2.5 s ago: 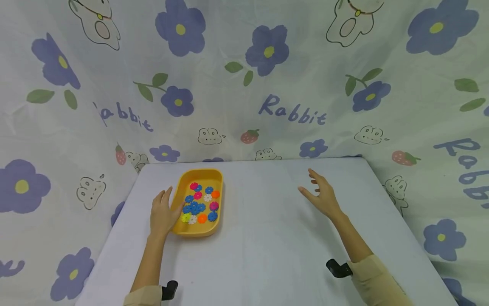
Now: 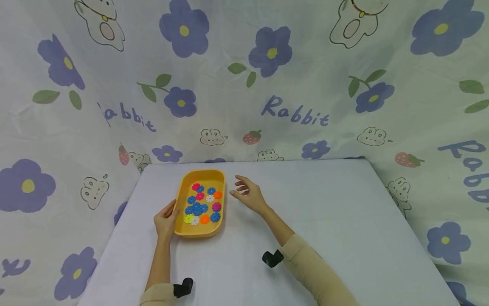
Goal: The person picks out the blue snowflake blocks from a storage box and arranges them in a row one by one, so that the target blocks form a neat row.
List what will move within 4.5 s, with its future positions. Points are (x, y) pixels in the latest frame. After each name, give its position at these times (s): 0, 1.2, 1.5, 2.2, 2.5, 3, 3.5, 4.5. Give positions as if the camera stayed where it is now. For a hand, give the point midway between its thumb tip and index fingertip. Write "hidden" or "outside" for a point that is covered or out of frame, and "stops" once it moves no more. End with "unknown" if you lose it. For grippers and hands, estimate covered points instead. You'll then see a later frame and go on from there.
yellow plastic storage box: (201, 203) (210, 203) (210, 203) (213, 204) stops
blue snowflake block: (192, 200) (192, 200) (192, 200) (192, 200) (192, 200) (204, 203) (202, 207) (221, 194)
left hand: (169, 206) (179, 205) (179, 206) (184, 206) stops
right hand: (227, 185) (194, 201) (191, 206) (198, 212) (200, 207) (199, 210) (195, 212) (213, 198)

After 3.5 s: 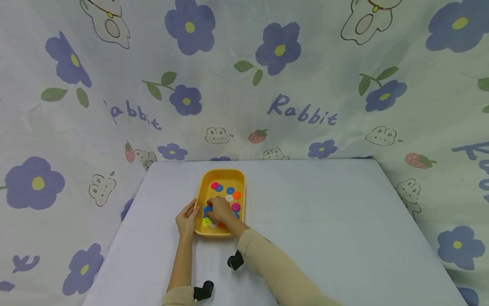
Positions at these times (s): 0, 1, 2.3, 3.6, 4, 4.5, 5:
blue snowflake block: (208, 209) (227, 196) (258, 199) stops
right hand: (201, 211) (219, 197) (251, 199) (255, 200) (257, 197) (234, 191) (204, 204)

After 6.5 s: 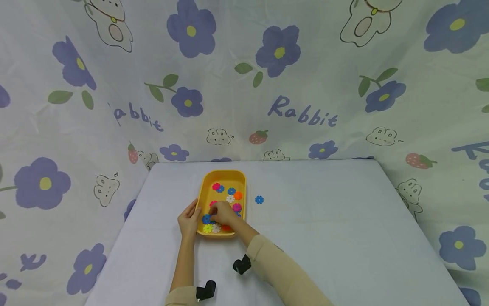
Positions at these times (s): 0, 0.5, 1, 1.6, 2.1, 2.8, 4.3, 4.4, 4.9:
blue snowflake block: (213, 212) (214, 204) (221, 200) (248, 194) (267, 194) (272, 200) (268, 201) stops
right hand: (203, 219) (206, 205) (215, 200) (242, 195) (262, 196) (267, 201) stops

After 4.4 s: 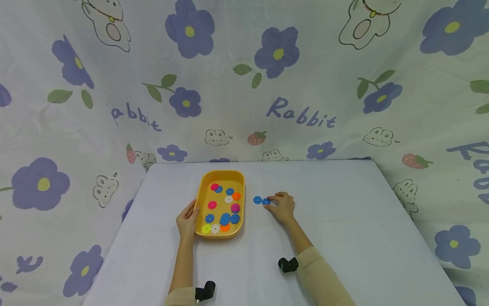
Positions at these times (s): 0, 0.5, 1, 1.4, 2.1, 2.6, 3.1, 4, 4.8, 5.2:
blue snowflake block: (219, 190) (219, 190) (219, 190) (219, 190) (219, 190) (219, 190) (220, 191) (217, 200) stops
right hand: (262, 204) (263, 203) (266, 200) (256, 191) (226, 180) (215, 183) (216, 194) (211, 204) (210, 200) (210, 200)

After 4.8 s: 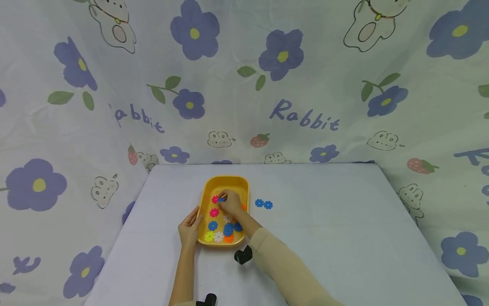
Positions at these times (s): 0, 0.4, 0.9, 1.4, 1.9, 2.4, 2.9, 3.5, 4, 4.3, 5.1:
blue snowflake block: (222, 200) (221, 200) (236, 202) (263, 202) (284, 200) (284, 203) (284, 204) (282, 204) (279, 204) stops
right hand: (212, 202) (213, 202) (227, 204) (256, 205) (278, 202) (278, 203) stops

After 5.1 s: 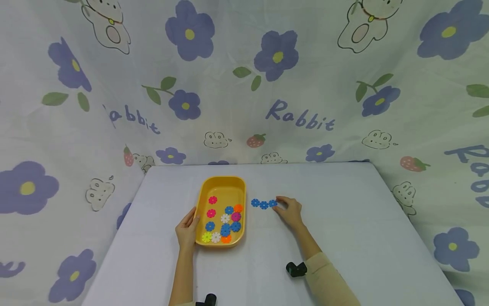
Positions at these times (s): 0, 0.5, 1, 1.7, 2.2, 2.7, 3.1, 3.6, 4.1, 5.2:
blue snowflake block: (229, 210) (229, 210) (229, 210) (229, 210) (224, 212) (216, 215) (214, 213) (210, 214) stops
right hand: (271, 204) (260, 198) (236, 202) (217, 213) (216, 221) (208, 220) (209, 213) (206, 216) (204, 217) (198, 215)

